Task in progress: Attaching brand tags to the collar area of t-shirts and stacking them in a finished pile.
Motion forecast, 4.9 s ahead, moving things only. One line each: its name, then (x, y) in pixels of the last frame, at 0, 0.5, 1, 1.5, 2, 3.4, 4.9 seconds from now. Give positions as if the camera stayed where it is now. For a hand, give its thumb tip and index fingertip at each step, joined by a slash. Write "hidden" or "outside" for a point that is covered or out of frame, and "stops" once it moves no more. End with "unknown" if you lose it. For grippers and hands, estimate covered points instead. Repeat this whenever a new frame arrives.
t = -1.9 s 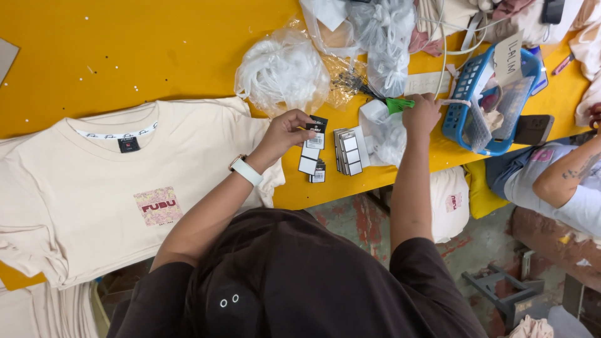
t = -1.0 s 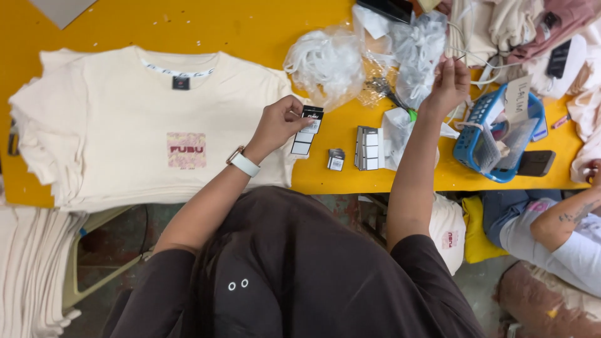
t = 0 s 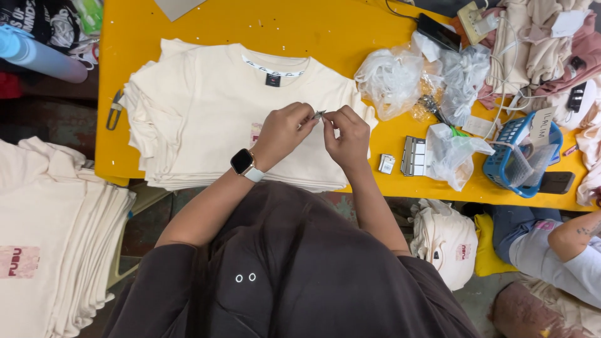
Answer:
black and white hang tag set: (317, 115) (288, 120) (265, 123) (275, 128) (275, 128) (266, 108) (262, 107)
thin black tag string: (322, 115) (307, 103) (296, 94) (286, 87) (292, 123) (262, 78) (267, 83)
left hand: (313, 122)/(311, 118) (273, 126)/(275, 123) (266, 103)/(265, 95) (273, 81)/(269, 87) (276, 82)/(274, 86) (261, 84)/(261, 83) (240, 88)/(238, 87)
right hand: (325, 118)/(323, 119) (280, 125)/(275, 124) (291, 80)/(289, 78) (289, 87)/(288, 77) (285, 89)/(282, 73) (264, 70)/(261, 69) (304, 93)/(313, 78)

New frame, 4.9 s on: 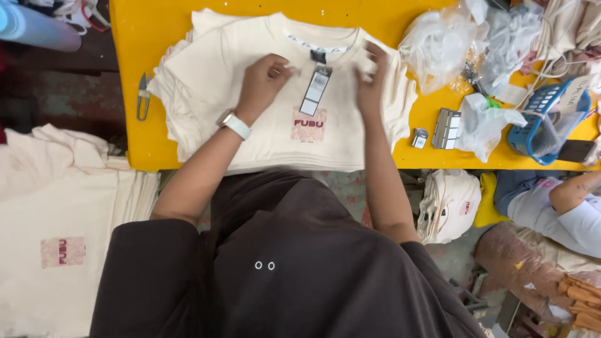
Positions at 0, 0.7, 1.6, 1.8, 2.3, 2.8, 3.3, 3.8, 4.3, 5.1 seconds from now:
cream FUBU t-shirt: (300, 101) (293, 99) (176, 266) (75, 309) outside (75, 232) stops
black and white hang tag set: (316, 90) (318, 111) hidden hidden hidden outside hidden hidden hidden hidden
black and white hang tag set: hidden hidden hidden hidden hidden hidden hidden (431, 148) (437, 149) (435, 132)
thin black tag string: (322, 62) (314, 95) hidden hidden hidden hidden hidden hidden hidden hidden
left hand: (291, 68)/(288, 67) (201, 150)/(204, 158) outside outside outside (184, 249)/(177, 240) (367, 213)/(364, 200) (416, 164)/(411, 162) (439, 146)/(431, 144) (437, 130)/(433, 128)
right hand: (355, 68)/(369, 51) (431, 115)/(432, 128) (260, 171)/(263, 174) (49, 179)/(22, 179) (51, 166)/(41, 175) (294, 195)/(293, 191) (419, 148)/(425, 151) (437, 154)/(432, 156) (443, 151)/(440, 156) (465, 127)/(466, 129)

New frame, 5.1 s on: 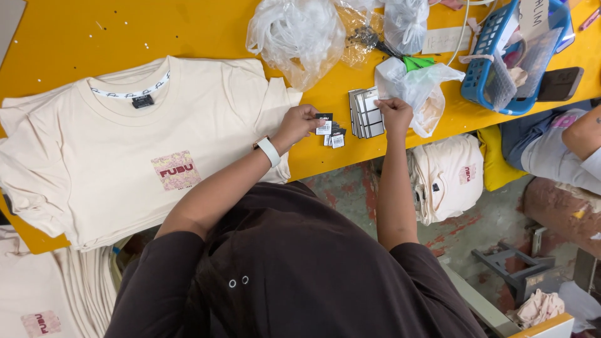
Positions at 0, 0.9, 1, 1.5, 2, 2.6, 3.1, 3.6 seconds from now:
black and white hang tag set: (323, 124) (305, 123) (302, 124) (296, 127) (279, 146) (276, 147) (237, 156) (254, 154)
left hand: (323, 121)/(321, 119) (309, 108)/(308, 99) (304, 110)/(304, 98) (303, 120)/(304, 108) (285, 138)/(286, 127) (279, 144)/(283, 134) (239, 146)/(237, 135) (254, 150)/(254, 142)
right hand: (377, 101)/(379, 103) (404, 58)/(404, 56) (407, 56)/(411, 55) (412, 48)/(415, 44) (420, 48)/(421, 37) (433, 29)/(441, 20) (397, 77)/(397, 75) (383, 66)/(383, 65)

